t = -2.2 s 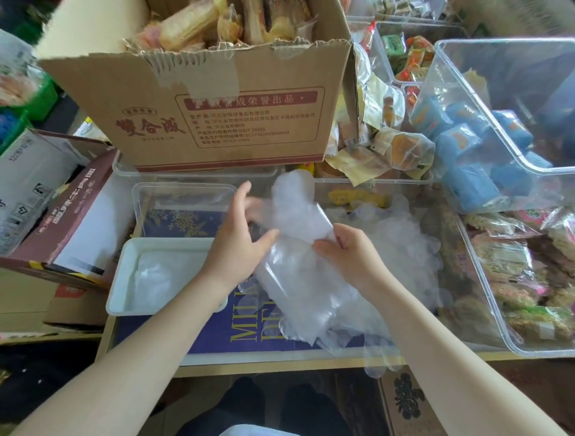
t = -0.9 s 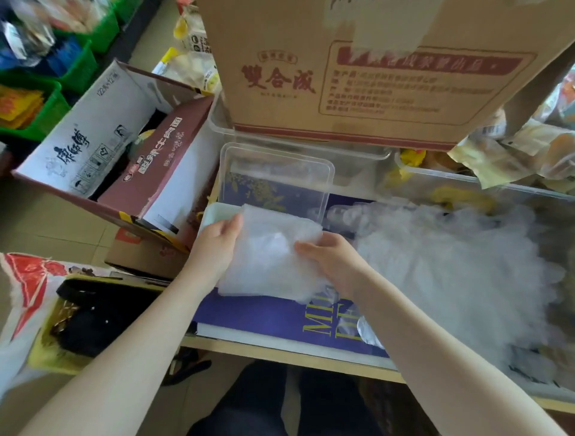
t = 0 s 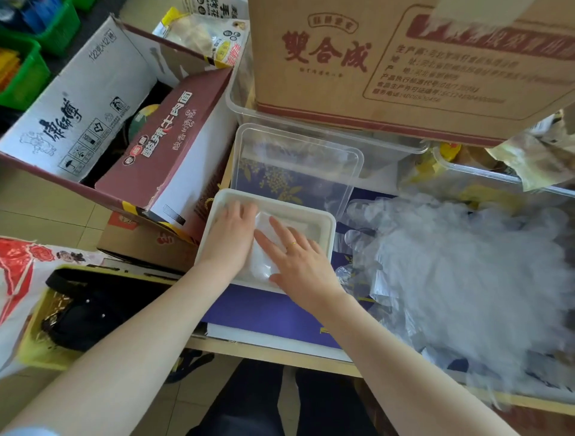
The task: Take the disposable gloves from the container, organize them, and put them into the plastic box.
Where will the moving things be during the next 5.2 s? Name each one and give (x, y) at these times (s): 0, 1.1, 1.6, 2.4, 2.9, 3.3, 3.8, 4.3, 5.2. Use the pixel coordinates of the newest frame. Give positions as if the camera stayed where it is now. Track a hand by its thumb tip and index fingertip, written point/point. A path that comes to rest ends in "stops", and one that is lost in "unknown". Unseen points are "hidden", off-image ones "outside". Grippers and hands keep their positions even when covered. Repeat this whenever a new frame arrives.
folded clear disposable gloves: (270, 247) (285, 252) (268, 252) (261, 250) (269, 262) (277, 245) (267, 259) (278, 253) (286, 254)
left hand: (240, 233)/(246, 216) (246, 238)/(256, 221) (254, 253)/(258, 234) (232, 243)/(235, 222) (259, 240)/(248, 206) (275, 201)/(284, 203) (254, 262)/(256, 237) (259, 260)/(261, 212) (450, 281)/(442, 266)
right hand: (274, 282)/(264, 232) (371, 266)/(364, 253) (276, 275)/(266, 230) (271, 231)/(277, 219) (274, 232)/(278, 227) (289, 207)/(285, 190) (280, 228)/(272, 219) (304, 281)/(304, 244) (479, 296)/(475, 296)

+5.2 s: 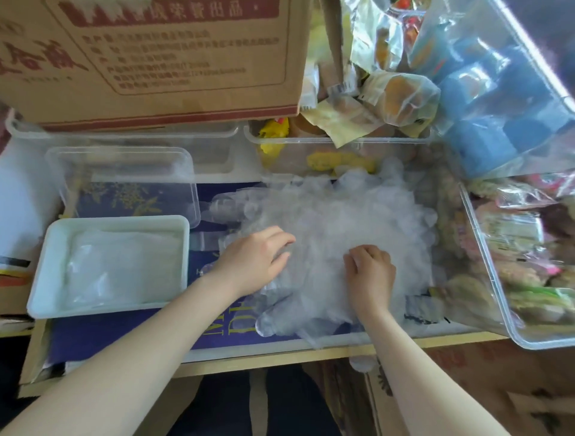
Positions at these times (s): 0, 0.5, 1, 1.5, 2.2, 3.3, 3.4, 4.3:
clear disposable glove bunch: (310, 265) (328, 257) (296, 272) (293, 252) (281, 224) (295, 196) (299, 200) (350, 263)
clear disposable glove: hidden hidden hidden hidden hidden (367, 245) (372, 252) (410, 232)
left hand: (290, 250)/(294, 238) (324, 230)/(311, 231) (263, 217)/(279, 222) (254, 211)/(254, 202) (247, 219)/(267, 215) (260, 160)/(289, 147) (267, 156)/(298, 143) (318, 164)/(341, 174)
right hand: (351, 256)/(350, 258) (353, 240)/(361, 236) (312, 232)/(314, 232) (326, 217)/(332, 228) (336, 242)/(331, 227) (387, 212)/(388, 192) (394, 205)/(398, 206) (440, 170)/(450, 188)

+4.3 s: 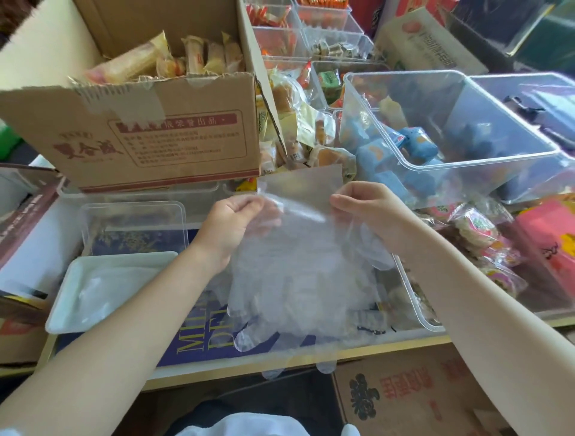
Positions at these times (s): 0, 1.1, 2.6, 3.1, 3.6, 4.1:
clear disposable glove bunch: (279, 256) (286, 271) (287, 280) (285, 277) (285, 277) (274, 282)
left hand: (261, 201)/(274, 206) (250, 199)/(280, 206) (287, 216)/(309, 221) (258, 240)/(274, 242) (258, 265)/(270, 272) (286, 237)/(285, 243)
right hand: (329, 199)/(333, 208) (304, 214)/(309, 222) (286, 216)/(283, 200) (305, 215)/(304, 216) (299, 217)/(294, 222) (277, 237)/(275, 237)

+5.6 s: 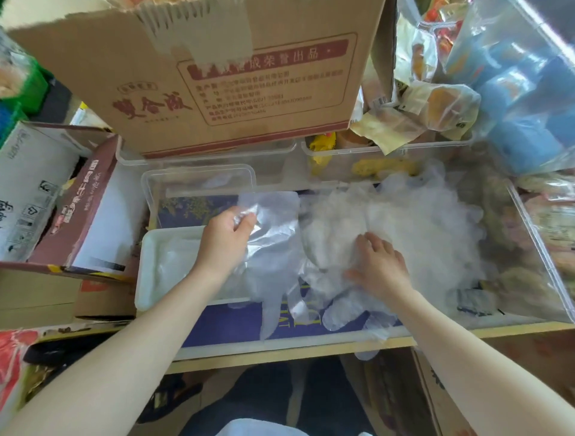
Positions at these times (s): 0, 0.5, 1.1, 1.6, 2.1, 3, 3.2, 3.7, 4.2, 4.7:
clear disposable glove bunch: (271, 252) (272, 238) (278, 254) (280, 253) (280, 226) (303, 265) (306, 258) (312, 263) (308, 261) (316, 258)
clear disposable glove: hidden hidden hidden hidden (366, 287) (332, 254) hidden hidden hidden hidden
left hand: (251, 212)/(256, 221) (247, 203)/(260, 217) (258, 213)/(270, 227) (261, 213)/(273, 226) (268, 187)/(280, 198) (321, 253)/(323, 241) (310, 229)/(326, 239) (296, 226)/(298, 237) (292, 216)/(288, 218) (296, 213)/(291, 223)
right hand: (345, 268)/(359, 237) (364, 229)/(370, 237) (349, 214)/(371, 208) (387, 274)/(425, 270) (389, 237)/(385, 258) (344, 205)/(335, 214) (361, 200)/(366, 205) (345, 241)/(350, 251) (395, 255)/(415, 232) (412, 227)/(416, 233)

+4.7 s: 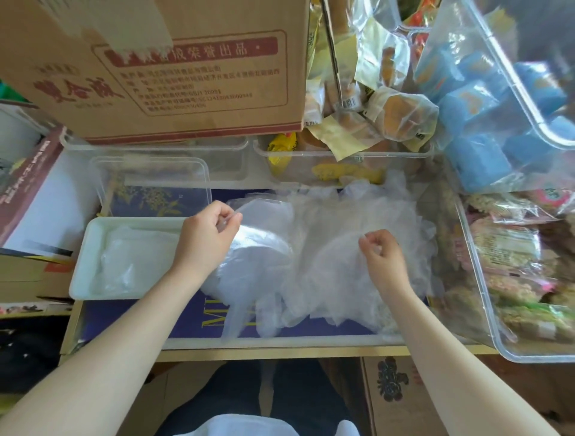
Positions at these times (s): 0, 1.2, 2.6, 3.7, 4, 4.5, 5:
clear disposable glove bunch: (253, 261) (224, 267) (200, 189) (208, 204) (208, 231) (211, 261) (222, 255)
clear disposable glove: hidden hidden (225, 254) (287, 258) (247, 242) hidden hidden
left hand: (236, 213)/(231, 223) (207, 220)/(203, 231) (179, 150)/(195, 171) (156, 147)/(181, 154) (208, 212)/(231, 205) (220, 247)/(238, 219) (196, 213)/(216, 207)
right hand: (362, 236)/(364, 243) (322, 295)/(319, 272) (240, 265)/(222, 236) (315, 205)/(310, 238) (258, 203)/(238, 222) (251, 208)/(223, 231) (256, 243)/(263, 239)

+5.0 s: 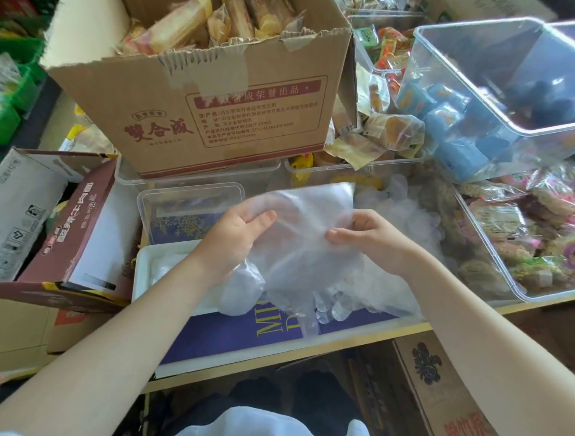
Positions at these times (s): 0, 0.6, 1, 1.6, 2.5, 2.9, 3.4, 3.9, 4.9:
clear disposable glove bunch: (296, 247) (332, 254) (342, 255) (340, 240) (347, 244) (341, 259) (341, 267) (343, 274) (261, 251)
left hand: (277, 212)/(292, 206) (304, 259)/(306, 265) (344, 256)/(325, 241) (316, 247)/(314, 238) (324, 231)/(324, 228) (330, 239)/(330, 237) (343, 251)/(320, 220) (345, 249)/(330, 242) (232, 245)/(230, 254)
right hand: (323, 233)/(321, 233) (353, 263)/(355, 258) (363, 256)/(364, 256) (369, 245)/(365, 246) (369, 244)/(372, 242) (350, 255)/(344, 223) (335, 251)/(341, 252) (334, 258)/(322, 253) (264, 214)/(273, 220)

